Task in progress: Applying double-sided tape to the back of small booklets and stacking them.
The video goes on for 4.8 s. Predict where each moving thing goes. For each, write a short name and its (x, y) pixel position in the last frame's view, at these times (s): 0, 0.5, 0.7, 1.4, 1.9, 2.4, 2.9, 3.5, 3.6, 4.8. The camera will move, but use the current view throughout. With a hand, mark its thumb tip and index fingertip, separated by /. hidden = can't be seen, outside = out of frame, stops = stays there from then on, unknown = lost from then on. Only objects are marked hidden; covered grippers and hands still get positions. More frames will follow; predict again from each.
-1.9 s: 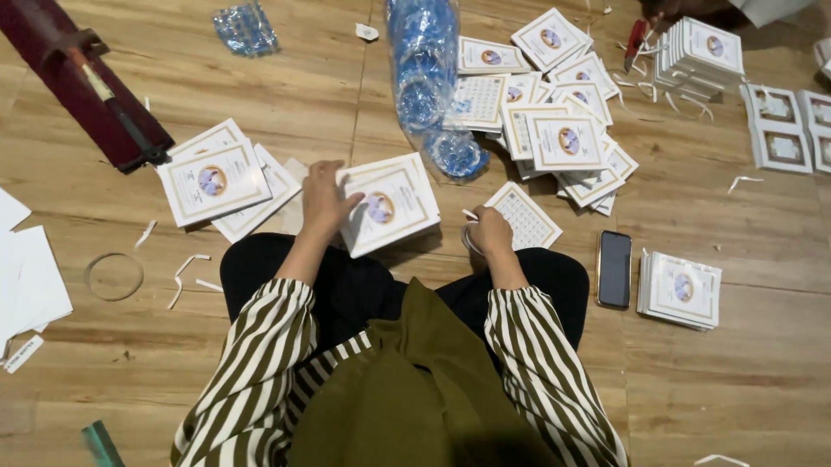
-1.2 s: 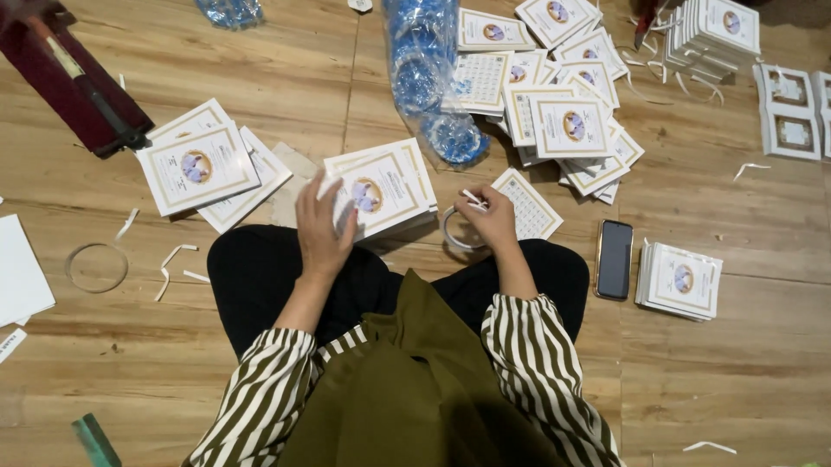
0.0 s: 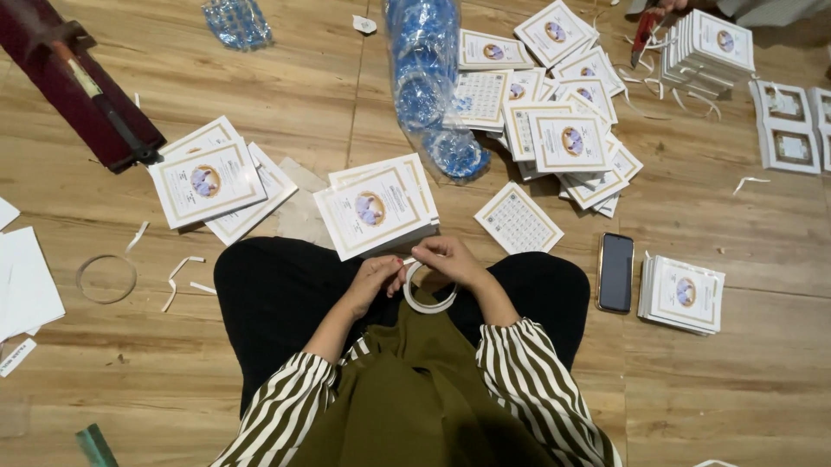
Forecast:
white double-sided tape roll: (430, 285) (430, 271) (440, 256) (424, 262) (419, 273) (429, 266) (423, 268) (421, 268) (418, 268) (441, 266)
left hand: (399, 261)/(402, 279) (403, 263)/(407, 281) (412, 272)/(410, 257) (411, 273)/(407, 255) (404, 260)/(405, 263) (402, 262)/(404, 268) (407, 261)/(405, 260) (407, 262)/(408, 261) (405, 262)/(407, 262) (393, 268)/(399, 258)
right hand: (415, 252)/(419, 263) (420, 252)/(428, 253) (449, 231)/(444, 236) (418, 251)/(419, 241) (410, 264)/(416, 255) (421, 252)/(425, 248) (415, 261)/(419, 254) (415, 262)/(418, 254) (415, 264)/(419, 256) (433, 252)/(436, 249)

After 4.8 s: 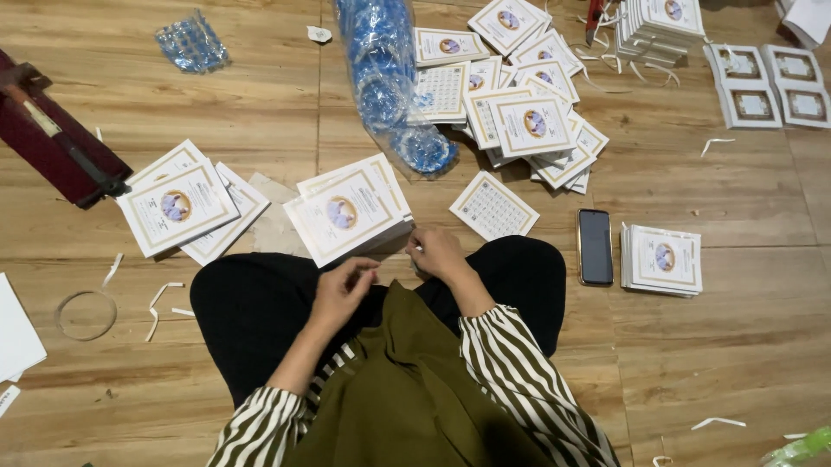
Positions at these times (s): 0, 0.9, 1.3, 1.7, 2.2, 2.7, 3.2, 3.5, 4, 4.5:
white double-sided tape roll: (421, 265) (414, 274) (380, 261) (359, 249) (353, 251) (353, 249) (366, 226) (414, 194) (421, 193) (423, 195)
white gold-bordered booklet: (343, 214) (359, 216) (365, 237) stops
left hand: (370, 272)/(375, 262) (354, 244)/(319, 201) (324, 233)/(310, 221) (313, 237)/(320, 235) (312, 236)/(319, 239) (316, 239)/(320, 241) (317, 241)/(320, 240) (319, 242)/(321, 240) (315, 239)/(316, 239) (313, 238)/(314, 237)
right hand: (410, 252)/(413, 249) (398, 268)/(402, 260) (355, 252)/(358, 249) (326, 230)/(331, 229) (322, 234)/(327, 233) (325, 233)/(329, 233) (335, 220)/(342, 215) (387, 188)/(393, 182) (392, 186)/(398, 180) (393, 183)/(397, 181)

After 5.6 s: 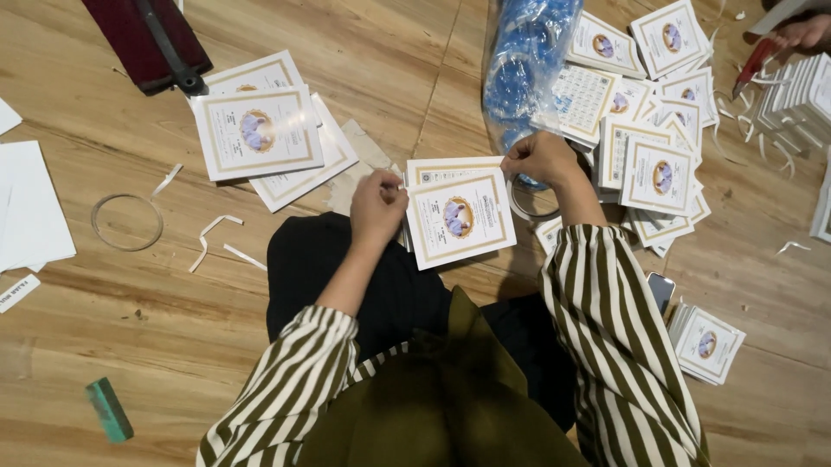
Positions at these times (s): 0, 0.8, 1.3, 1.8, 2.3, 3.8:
white double-sided tape roll: (535, 196) (543, 209) (697, 276) outside (529, 312) (777, 383)
white gold-bordered booklet: (460, 219) (460, 219) (460, 219) (460, 219) (466, 216) (323, 122)
left hand: (404, 197)/(398, 178) (522, 215)/(519, 168) (519, 212)/(517, 167) (420, 211)/(369, 165) (447, 205)/(410, 183) (237, 178)/(206, 158)
right hand: (505, 169)/(512, 166) (519, 174)/(525, 174) (590, 143)/(596, 139) outside (499, 264)/(527, 233) outside

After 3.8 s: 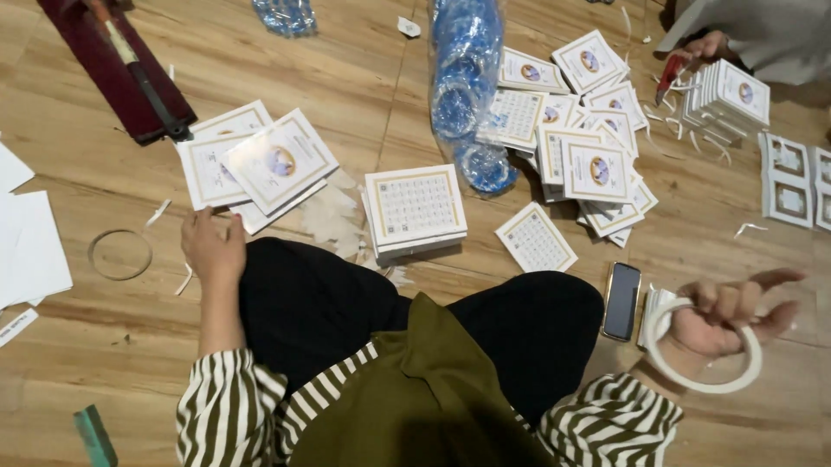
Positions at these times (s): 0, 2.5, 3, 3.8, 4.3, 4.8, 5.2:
white double-sided tape roll: (702, 345) (521, 267) (723, 291) (452, 269) (422, 245) (483, 259) (503, 264)
white gold-bordered booklet: (415, 204) (415, 204) (415, 204) (436, 235) (435, 242) (441, 241) (438, 235)
left hand: (233, 221)/(208, 208) (353, 213)/(352, 186) (394, 210)/(389, 204) (396, 225)/(389, 220) (391, 226)/(389, 221) (416, 259)/(412, 219) (414, 262)/(431, 251)
right hand: (798, 311)/(796, 279) (501, 227)/(509, 196) (727, 242)/(728, 238) (453, 230)/(451, 236) (404, 219)/(408, 218) (497, 230)/(498, 231) (541, 236)/(526, 235)

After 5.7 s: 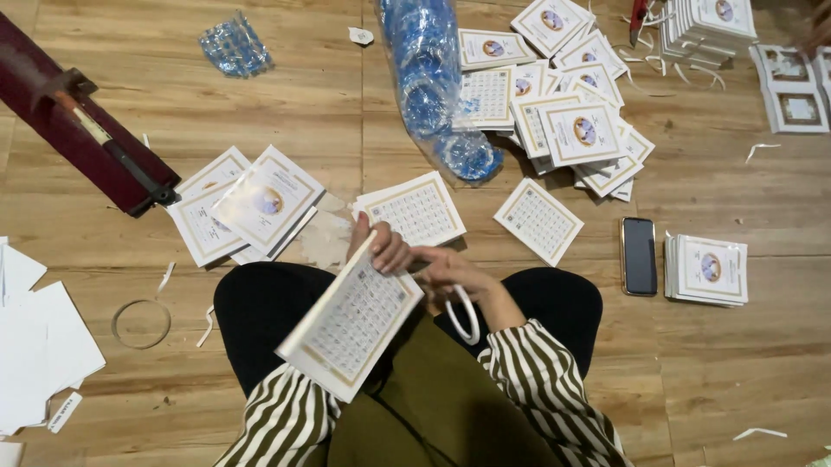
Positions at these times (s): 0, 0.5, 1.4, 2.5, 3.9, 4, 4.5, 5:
white double-sided tape roll: (462, 314) (462, 312) (476, 271) (404, 276) (404, 252) (402, 253) (395, 256) (393, 259)
white gold-bordered booklet: (351, 315) (377, 275) (407, 236) (410, 250) stops
left hand: (359, 215)/(369, 247) (370, 186)/(410, 187) (356, 238)/(344, 226) (376, 252)/(373, 249) (362, 245)/(360, 238) stops
right hand: (431, 269)/(409, 259) (442, 260)/(432, 260) (469, 233)/(477, 235) (387, 252)/(389, 246) (374, 235)/(378, 232) stops

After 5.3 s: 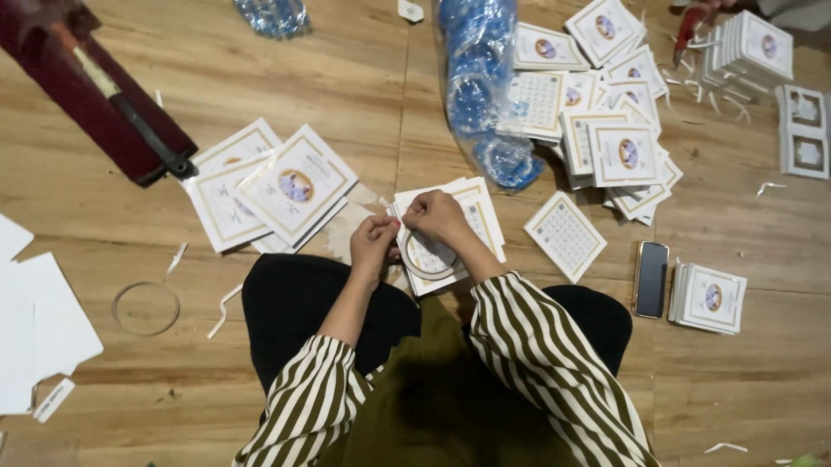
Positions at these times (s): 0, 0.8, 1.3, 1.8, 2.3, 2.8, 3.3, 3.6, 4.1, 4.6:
white double-sided tape roll: (430, 252) (429, 252) (436, 251) (528, 216) (526, 225) stops
left hand: (398, 226)/(394, 223) (397, 226)/(393, 223) (397, 229)/(393, 225) (399, 226)/(395, 224) (401, 229)/(397, 227) (402, 229)/(398, 227) (400, 228)/(396, 225) (400, 228)/(396, 225) (479, 239)/(468, 201) (466, 249)/(431, 208)
right hand: (409, 221)/(414, 221) (409, 225)/(415, 224) (418, 224)/(424, 221) (498, 202)/(505, 199) (495, 201)/(504, 196) (492, 202)/(497, 195) (491, 201)/(496, 195) (490, 200)/(496, 195) (493, 194)/(498, 195) (495, 195)/(503, 201)

